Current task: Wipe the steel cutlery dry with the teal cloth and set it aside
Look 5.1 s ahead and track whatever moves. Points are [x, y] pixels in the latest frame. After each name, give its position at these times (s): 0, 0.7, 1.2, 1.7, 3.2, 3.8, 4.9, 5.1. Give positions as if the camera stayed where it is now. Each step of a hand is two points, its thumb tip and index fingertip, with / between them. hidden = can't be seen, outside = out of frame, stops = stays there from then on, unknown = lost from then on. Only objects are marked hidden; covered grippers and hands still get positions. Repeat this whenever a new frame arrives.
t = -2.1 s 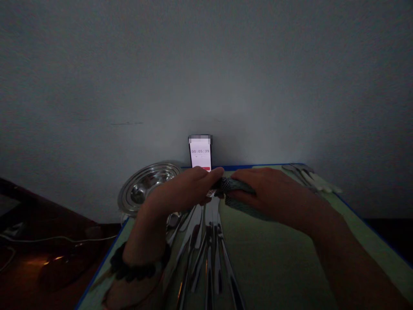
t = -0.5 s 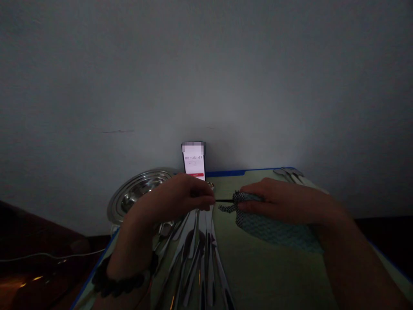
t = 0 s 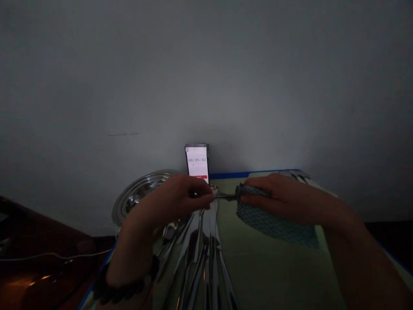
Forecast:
teal cloth: [271, 220] [267, 217] [289, 208] [282, 212] [273, 232] [254, 223] [263, 208] [271, 197]
long steel spoon: [228, 196] [228, 193] [237, 187] [242, 190] [235, 201] hidden [227, 194] [223, 187]
left hand: [213, 199]/[210, 208] [216, 193]/[206, 202] [201, 205]/[201, 199] [215, 202]/[207, 197] [232, 212]/[225, 209] [227, 179]/[215, 209] [217, 189]/[204, 208] [203, 184]/[190, 206]
right hand: [241, 199]/[244, 204] [240, 197]/[244, 202] [260, 190]/[262, 196] [254, 190]/[262, 198] [245, 207]/[246, 214] [237, 204]/[234, 211] [246, 196]/[247, 200] [259, 185]/[258, 188]

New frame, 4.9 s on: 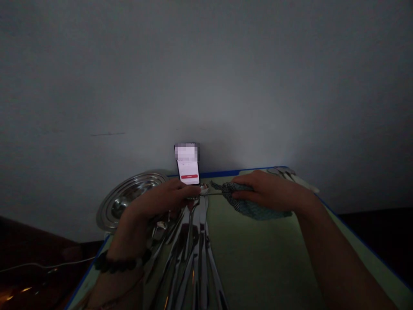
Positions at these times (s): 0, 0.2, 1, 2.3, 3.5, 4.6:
teal cloth: [252, 205] [259, 195] [257, 238] stops
long steel spoon: [214, 194] [210, 186] [267, 195] [282, 187] [283, 186] [282, 193]
left hand: [204, 189]/[192, 208] [190, 184]/[177, 206] [256, 179]/[248, 195] [284, 181]/[271, 166] [284, 180]/[275, 166] [281, 176]/[269, 166]
right hand: [232, 195]/[234, 198] [244, 183]/[245, 186] [284, 200]/[276, 199] [302, 196]/[294, 190] [301, 196]/[291, 187] [304, 196]/[293, 185]

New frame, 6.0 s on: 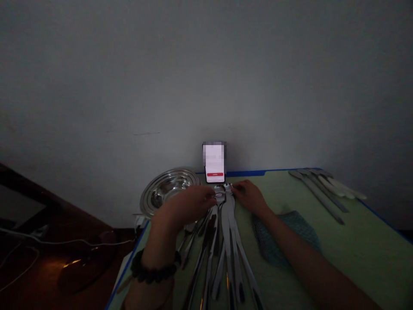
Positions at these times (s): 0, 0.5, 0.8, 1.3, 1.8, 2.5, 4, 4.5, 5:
teal cloth: [284, 239] [284, 239] [284, 239] [284, 239] [284, 239] [279, 241] [255, 187] [269, 178] [253, 201]
round-bowled steel spoon: hidden hidden hidden hidden [242, 179] [228, 188] [221, 184] [225, 182] [231, 195]
left hand: [216, 201]/[216, 205] [225, 209]/[221, 212] [231, 210]/[225, 212] [230, 208]/[226, 213] [236, 201]/[230, 201] [231, 193]/[225, 207] [223, 186]/[216, 201] [224, 187]/[218, 202] [229, 198]/[224, 213]
right hand: [232, 187]/[233, 187] [234, 189]/[235, 185] [242, 181]/[241, 182] [235, 185]/[236, 180] [269, 152]/[264, 153] [269, 222]/[260, 206] [252, 204]/[257, 191] [289, 162]/[281, 170] [287, 192]/[282, 206]

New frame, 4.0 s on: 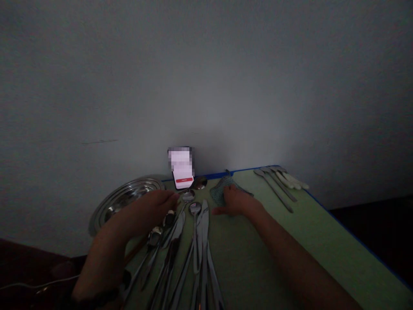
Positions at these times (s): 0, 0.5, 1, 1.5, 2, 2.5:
teal cloth: [227, 189] [236, 180] [216, 207] [220, 206] [220, 168] [220, 180]
round-bowled steel spoon: [181, 195] [182, 193] [184, 206] [184, 202] [193, 179] [188, 179]
left hand: [181, 197]/[176, 213] [178, 199]/[175, 215] [178, 211]/[177, 227] [184, 210]/[176, 230] [187, 189]/[182, 211] [183, 178]/[178, 189]
right hand: [217, 210]/[224, 195] [243, 167]/[238, 174] [222, 200]/[223, 213] [206, 207]/[202, 206] [223, 146]/[216, 154] [210, 171]/[209, 171]

